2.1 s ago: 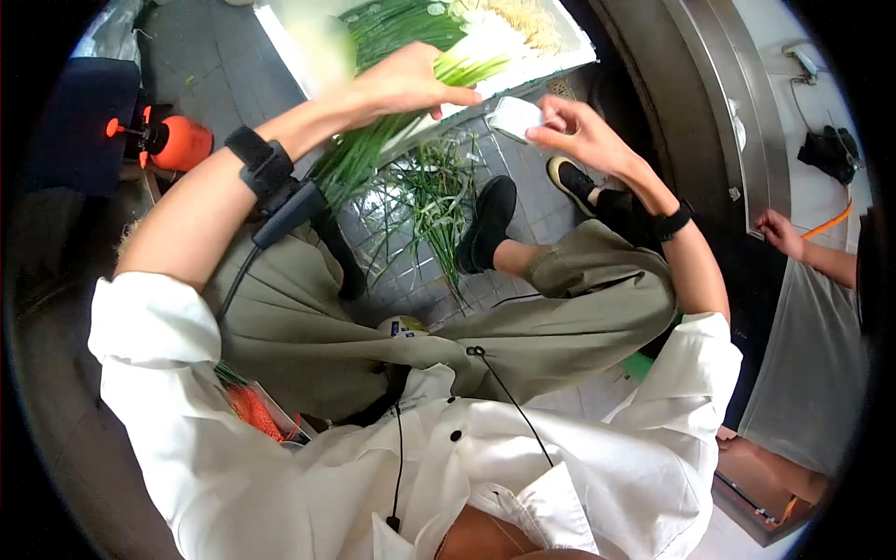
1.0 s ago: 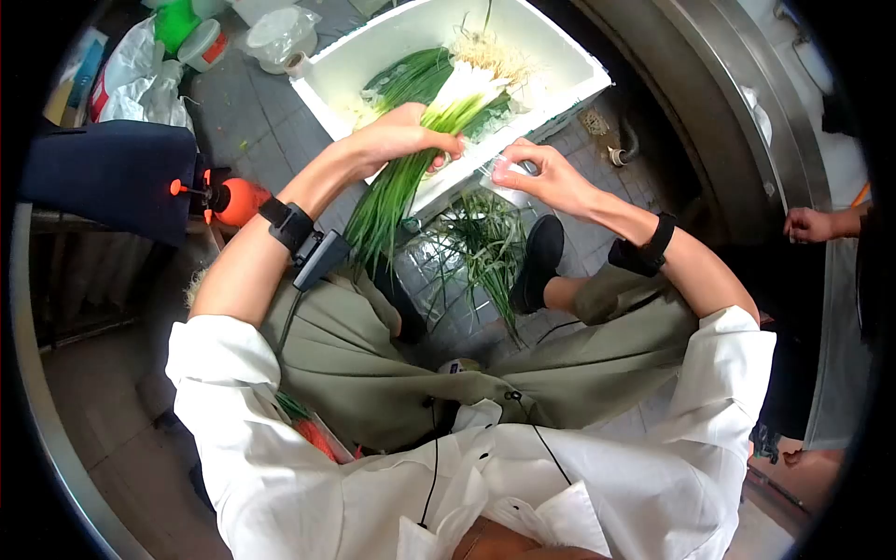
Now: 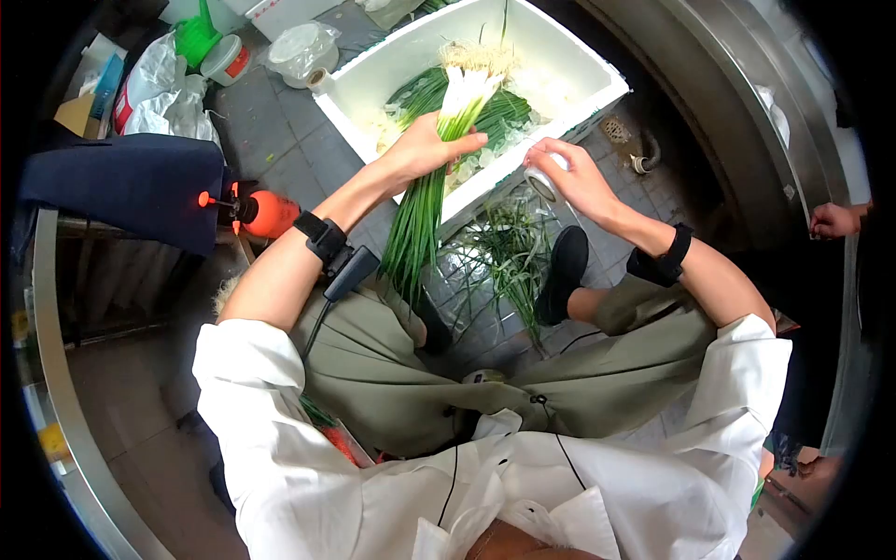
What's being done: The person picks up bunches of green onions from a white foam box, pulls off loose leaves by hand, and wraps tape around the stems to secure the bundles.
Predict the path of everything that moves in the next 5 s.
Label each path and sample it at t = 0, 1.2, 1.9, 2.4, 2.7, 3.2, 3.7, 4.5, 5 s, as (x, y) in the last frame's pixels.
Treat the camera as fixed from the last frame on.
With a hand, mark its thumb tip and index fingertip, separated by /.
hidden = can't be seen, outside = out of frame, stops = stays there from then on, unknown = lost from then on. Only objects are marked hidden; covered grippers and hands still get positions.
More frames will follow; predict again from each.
bunch of green onions: (440, 157) (459, 163) (471, 181) (484, 208) (483, 208) (448, 155) (448, 165) (468, 213) (468, 203)
roll of clear tape: (545, 176) (529, 170) (536, 151) (529, 130) (533, 126) (519, 158) (528, 171) (522, 141) (520, 146)
left hand: (493, 138)/(475, 135) (491, 108)/(482, 111) (502, 154)/(489, 142) (514, 207)/(519, 198) (504, 211)/(522, 192) (487, 142)/(491, 139) (481, 143)/(474, 140) (508, 220)/(508, 199) (490, 230)/(507, 209)
right hand: (532, 152)/(525, 161) (510, 141)/(517, 157) (534, 119)/(505, 127) (539, 107)/(512, 125) (560, 149)/(520, 140) (510, 166)/(509, 157) (509, 163)/(512, 159) (529, 100)/(497, 131) (529, 176)/(509, 161)

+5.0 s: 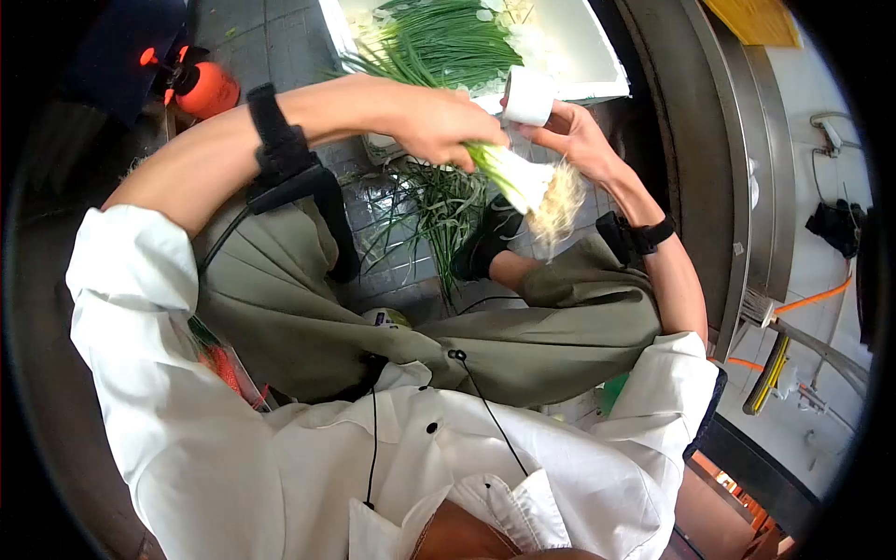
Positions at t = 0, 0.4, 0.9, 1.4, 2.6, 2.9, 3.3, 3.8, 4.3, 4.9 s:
bunch of green onions: (451, 129) (438, 82) (441, 104) (451, 135) (454, 129) (450, 100) (438, 99) (459, 129) (420, 78) (447, 125)
roll of clear tape: (528, 95) (511, 110) (535, 115) (539, 75) (544, 69) (514, 122) (535, 110) (539, 76) (520, 118) (545, 66)
left hand: (466, 166)/(491, 150) (490, 80)/(483, 58) (470, 112)/(462, 89) (475, 171)/(485, 153) (472, 158)/(487, 139) (486, 115)/(484, 94) (475, 99)/(472, 81) (483, 156)/(498, 141) (461, 63)/(451, 47) (472, 159)/(486, 139)
right hand: (525, 128)/(509, 105) (504, 103)/(499, 104) (535, 82)/(511, 89) (576, 84)/(522, 59) (586, 57)/(528, 54) (498, 139)/(498, 112) (518, 100)/(522, 61) (574, 77)/(528, 56) (496, 120)/(501, 103) (585, 56)/(526, 49)

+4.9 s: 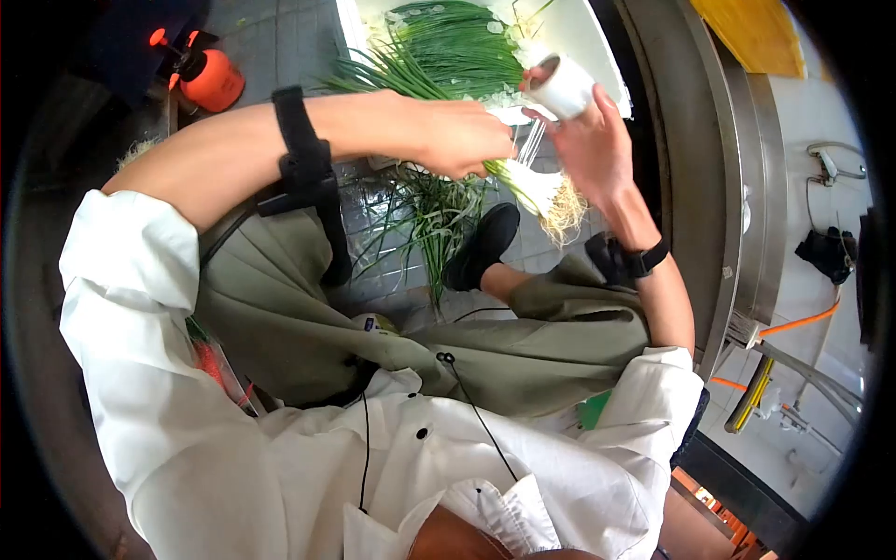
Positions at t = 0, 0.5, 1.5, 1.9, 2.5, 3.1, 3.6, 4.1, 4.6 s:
bunch of green onions: (455, 136) (429, 84) (459, 80) (438, 105) (474, 103) (452, 125) (458, 128) (472, 128) (463, 129)
roll of clear tape: (559, 87) (526, 132) (526, 118) (544, 123) (539, 131) (534, 138) (533, 164) (528, 161) hidden
left hand: (477, 172)/(492, 153) (486, 82)/(473, 64) (505, 93)/(500, 78) (454, 108)/(458, 91) (505, 134)/(514, 112) (516, 117)/(510, 93) (517, 115)/(512, 103) (524, 124)/(501, 124) (550, 99)/(527, 119)
right hand: (599, 80)/(542, 69) (508, 130)/(506, 120) (512, 143)/(515, 112) (564, 91)/(527, 76) (536, 139)/(529, 111) (526, 111)/(528, 108) (521, 125)/(510, 142) (512, 139)/(503, 142) (529, 124)/(519, 140)

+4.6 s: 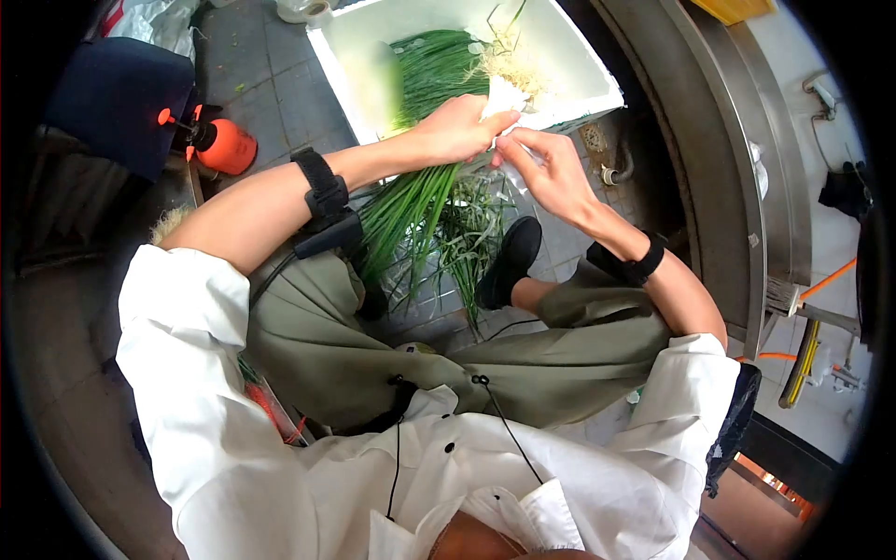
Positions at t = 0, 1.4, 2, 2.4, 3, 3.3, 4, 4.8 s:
bunch of green onions: (448, 158) (414, 154) (414, 149) (421, 148) (428, 138) (433, 129) (445, 136) (412, 133)
roll of clear tape: hidden (469, 230) (493, 208) (531, 221) (527, 236) (523, 231) (484, 200) (509, 203)
left hand: (520, 111)/(506, 135) (490, 120)/(475, 126) (483, 121)/(477, 124) (483, 126)/(471, 122) (461, 88)/(468, 116) (457, 70)/(473, 100) (468, 55)/(488, 79) (458, 85)/(462, 107)
right hand: (503, 141)/(501, 158) (511, 223)/(515, 235) (503, 213)/(501, 189) (530, 226)/(539, 200) (524, 236)/(537, 238) (524, 234)/(537, 230) (511, 153)/(517, 150) (507, 209)/(511, 203)

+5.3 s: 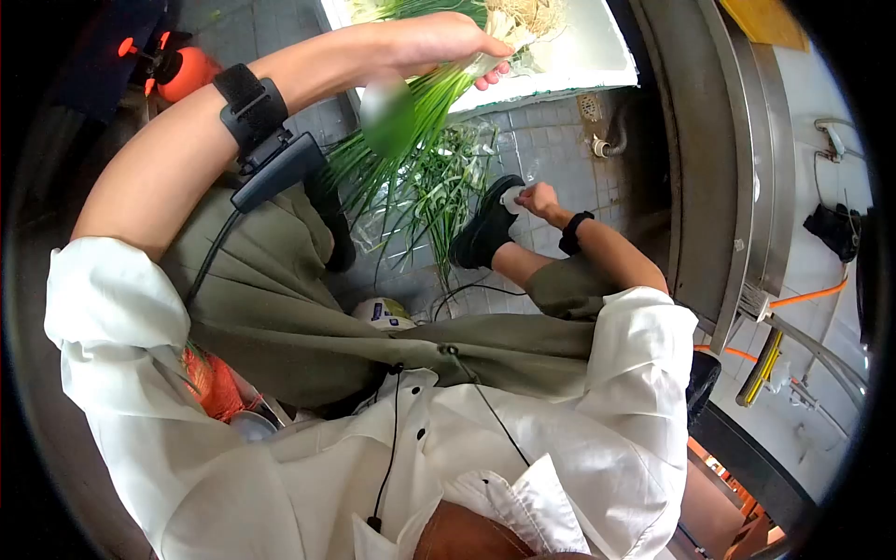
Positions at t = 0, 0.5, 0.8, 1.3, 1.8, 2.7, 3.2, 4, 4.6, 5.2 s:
bunch of green onions: (441, 91) (458, 95) (490, 93) (505, 86) (515, 78) (519, 63) (521, 65) (536, 58) (529, 63) (513, 78)
left hand: (517, 43)/(506, 70) (510, 18)/(518, 56) (533, 0)/(553, 41) outside/(560, 24) outside/(567, 5) outside (548, 19)/outside (547, 16)/outside (543, 22)/(561, 4) (519, 55)/(545, 25)
right hand: (515, 195)/(523, 196) (548, 162)/(549, 162) (622, 88)/(619, 83) (536, 58)/(541, 55) (540, 53)/(546, 46) (541, 53)/(550, 34) (543, 55)/(558, 36) (559, 46)/(577, 29) (555, 55)/(570, 48) (568, 69)/(579, 66)

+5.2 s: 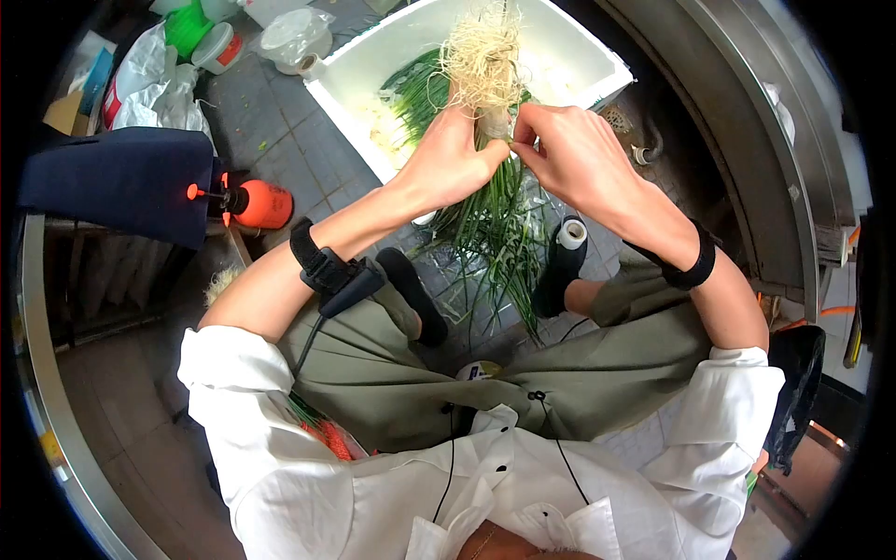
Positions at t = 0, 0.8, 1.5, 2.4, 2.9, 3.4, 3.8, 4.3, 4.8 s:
bunch of green onions: (494, 161) (496, 173) (486, 173) (429, 141) (468, 157) (482, 150) (488, 136) (472, 131) (458, 133)
left hand: (489, 141)/(499, 102) (503, 150)/(511, 107) (507, 97)/(504, 90) (416, 60)/(450, 64) (485, 87)/(504, 99) (515, 123)/(511, 105) (513, 153)/(501, 116) (500, 140)/(484, 102) (482, 144)/(467, 108)
right hand: (524, 139)/(532, 131) (536, 144)/(529, 136) (506, 142)/(516, 135) (512, 216)/(510, 204) (512, 90)/(516, 94) (513, 112)/(520, 89) (535, 84)/(546, 42) (559, 67)/(573, 62) (569, 62)/(574, 55)

